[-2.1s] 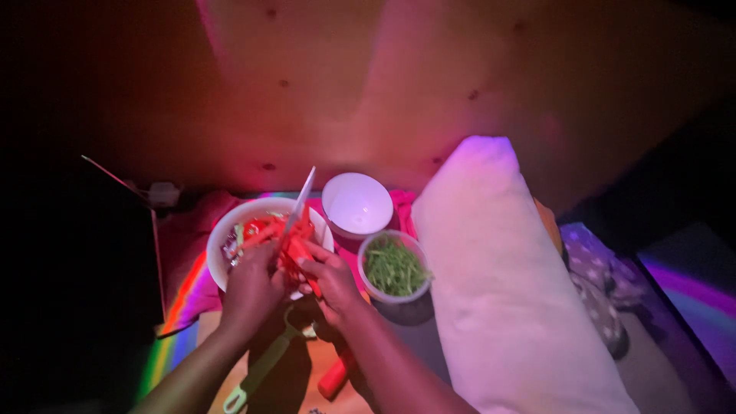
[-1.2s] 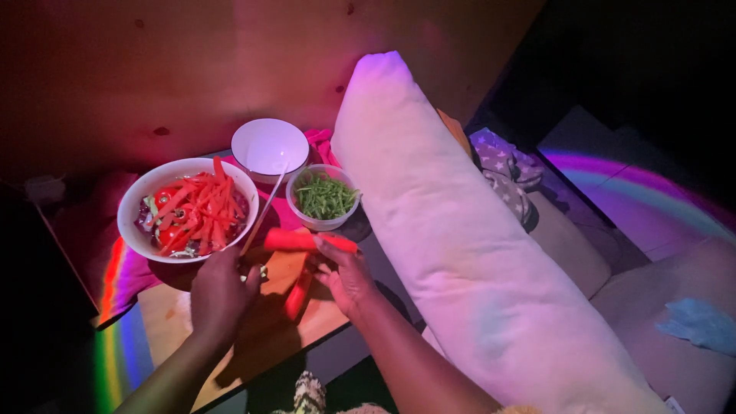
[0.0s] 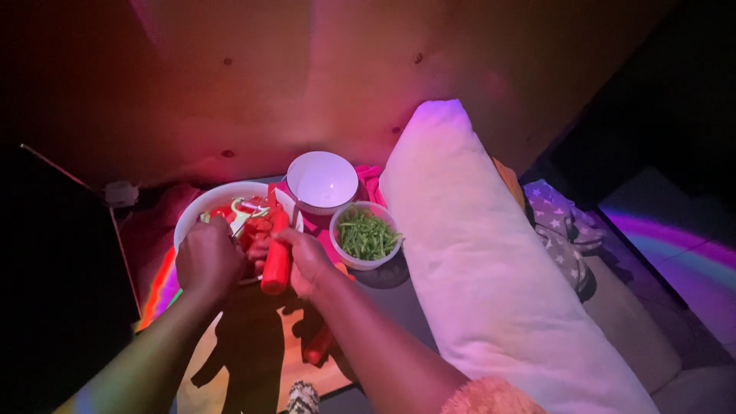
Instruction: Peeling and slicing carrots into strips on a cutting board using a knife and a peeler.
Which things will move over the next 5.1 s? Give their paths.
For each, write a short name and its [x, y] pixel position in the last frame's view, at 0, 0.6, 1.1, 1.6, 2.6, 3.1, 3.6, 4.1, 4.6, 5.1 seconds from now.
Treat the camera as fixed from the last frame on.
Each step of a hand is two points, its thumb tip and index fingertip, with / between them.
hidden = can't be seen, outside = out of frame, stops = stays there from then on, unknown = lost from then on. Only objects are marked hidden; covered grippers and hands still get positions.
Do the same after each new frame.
kitchen knife: hidden [296, 274] [263, 299] [255, 306] [300, 314] [306, 305] [325, 292] [294, 305] [289, 307] [282, 327]
thick peeled carrot: [277, 251] [318, 323] [313, 331] [307, 340] [306, 329] [297, 298] [301, 304] [317, 311] [324, 318] [332, 318]
left hand: [230, 244]/[224, 237] [292, 301]/[276, 317] [294, 327]/[274, 341] [290, 328]/[276, 349] [337, 335]/[317, 364] [322, 313]/[310, 352] [313, 325]/[310, 372] [282, 325]/[275, 359] [270, 315]/[264, 356] [265, 328]/[262, 371]
right hand: [278, 233]/[262, 232] [314, 299]/[299, 302] [318, 316]/[298, 317] [310, 319]/[295, 330] [330, 281]/[287, 319] [296, 272]/[284, 287] [303, 273]/[292, 294] [325, 264]/[313, 285] [322, 307]/[311, 311] [335, 305]/[318, 309]

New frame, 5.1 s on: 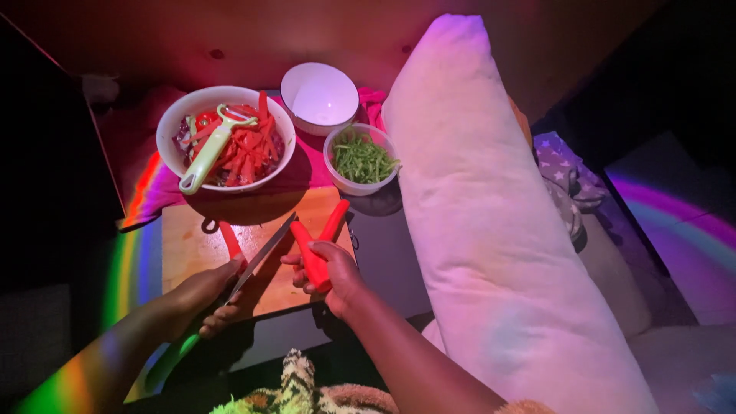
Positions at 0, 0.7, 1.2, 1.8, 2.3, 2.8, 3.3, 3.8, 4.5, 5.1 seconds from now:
kitchen knife: [258, 259] [254, 203] [245, 204] [248, 209] [265, 215] [274, 217] [287, 208] [289, 202] [323, 215] [295, 245]
thick peeled carrot: [311, 255] [302, 261] [291, 259] [293, 260] [284, 250] [278, 237] [269, 225] [257, 204] [281, 214] [285, 231]
left hand: [240, 258]/[234, 298] [284, 244]/[256, 242] [281, 245]/[253, 248] [289, 245]/[252, 268] [301, 246]/[271, 279] [294, 241]/[261, 277] [297, 235]/[283, 267] [295, 230]/[277, 255] [296, 240]/[288, 273] [278, 257]/[276, 293]
right hand: [314, 243]/[298, 246] [304, 244]/[291, 244] [306, 242]/[286, 247] [308, 221]/[287, 247] [302, 209]/[276, 236] [278, 217]/[271, 219] [270, 209]/[271, 225] [286, 174]/[259, 191] [307, 186]/[277, 191] [285, 245]/[291, 221]

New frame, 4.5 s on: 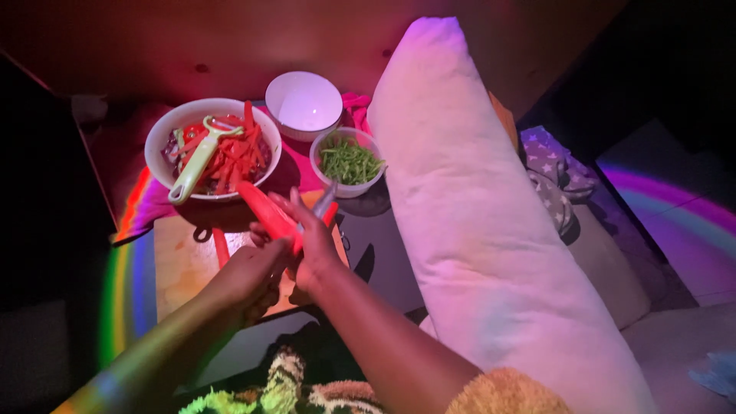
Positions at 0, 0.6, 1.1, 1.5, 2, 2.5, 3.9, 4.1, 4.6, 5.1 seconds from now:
kitchen knife: [313, 215] [287, 247] [277, 250] [273, 257] [260, 186] [246, 171] [263, 187] [267, 197] [279, 200] [303, 206]
thick peeled carrot: [271, 216] [278, 234] [274, 243] [290, 243] [303, 232] [291, 239] [278, 232] [278, 230] [274, 223] [264, 208]
thick carrot slice: hidden [256, 232] [249, 251] [253, 237] stops
left hand: [286, 240]/[280, 273] [270, 258]/[269, 295] [250, 278]/[239, 312] [247, 270]/[251, 317] [281, 228]/[251, 231] [260, 207]/[245, 229] [250, 211]/[245, 235] [257, 221]/[253, 247] [270, 231]/[275, 262] [284, 242]/[283, 277]
right hand: [296, 187]/[267, 194] [278, 247]/[284, 224] [278, 247]/[276, 237] [288, 227]/[280, 233] [318, 226]/[308, 218] [308, 225]/[291, 223] [290, 219]/[281, 219] [290, 216]/[275, 215] [287, 213]/[271, 214] [284, 203]/[277, 198]

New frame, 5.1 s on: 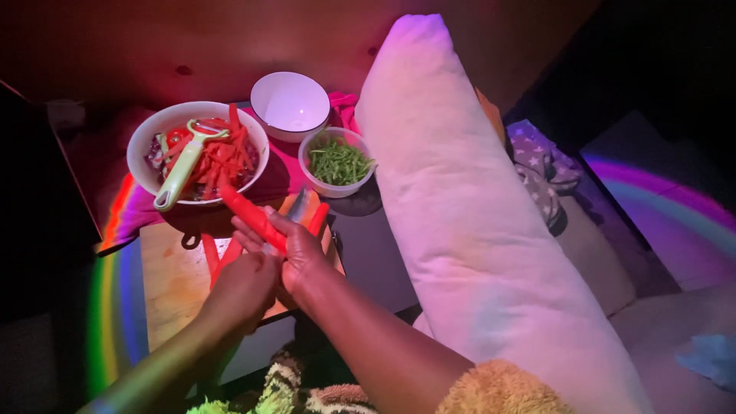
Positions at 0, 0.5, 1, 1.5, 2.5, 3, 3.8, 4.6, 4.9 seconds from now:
kitchen knife: [292, 214] [310, 215] [312, 226] [277, 237] [235, 227] [267, 223] [267, 229] [263, 242] [269, 248]
thick peeled carrot: [253, 216] [251, 232] [258, 220] [300, 227] [273, 252] [274, 248] [275, 250] [276, 265] [277, 259]
flat carrot slice: hidden hidden hidden [292, 251] [237, 262] stops
left hand: [274, 251]/[274, 287] [288, 259]/[293, 285] [287, 261]/[273, 291] [283, 257]/[259, 291] [224, 267]/[204, 260] [270, 264]/[255, 260] [264, 272]/[250, 268] [259, 293]/[246, 287] [262, 290]/[247, 288]
right hand: [273, 211]/[267, 206] [266, 213]/[247, 219] [284, 200]/[265, 205] [343, 215]/[306, 207] [265, 282]/[275, 240] [286, 261]/[281, 250] [304, 265]/[325, 221] [276, 307]/[285, 245] [271, 290]/[289, 242]

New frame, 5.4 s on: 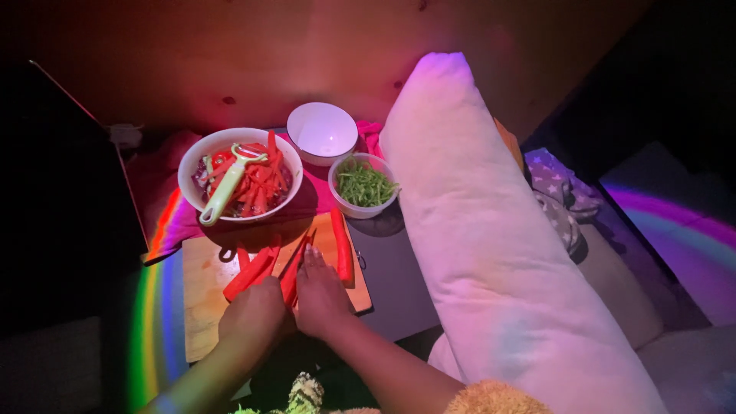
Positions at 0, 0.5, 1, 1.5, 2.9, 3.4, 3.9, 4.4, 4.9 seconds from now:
kitchen knife: [289, 262] [285, 273] [276, 285] [277, 287] [286, 269] [289, 263] [288, 273] [283, 294] [280, 309]
left hand: [281, 308]/[271, 300] [273, 315]/[263, 315] [264, 333]/[256, 332] [270, 330]/[251, 332] [280, 303]/[269, 312] [279, 299]/[266, 309] [290, 329]/[274, 323] [277, 335]/[261, 343] [274, 354]/[260, 361]

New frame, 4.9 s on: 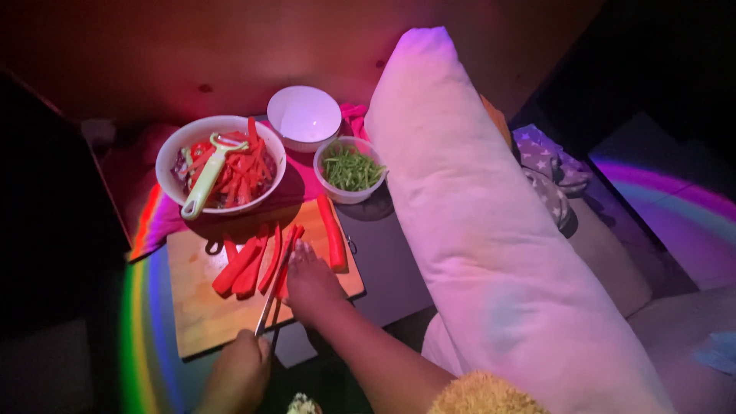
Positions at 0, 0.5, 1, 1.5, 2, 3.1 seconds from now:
kitchen knife: [269, 297] [266, 309] [279, 252] [273, 284] [274, 284] [280, 283]
left hand: [265, 341]/[252, 349] [257, 356]/[244, 362] [286, 303]/[262, 300] [270, 324]/[257, 332] [270, 321]/[257, 332] [265, 327]/[255, 331]
right hand: [286, 299]/[294, 249] [284, 300]/[294, 252] [284, 292]/[295, 247] [284, 300]/[294, 253] [282, 298]/[287, 269] [287, 296]/[291, 286]

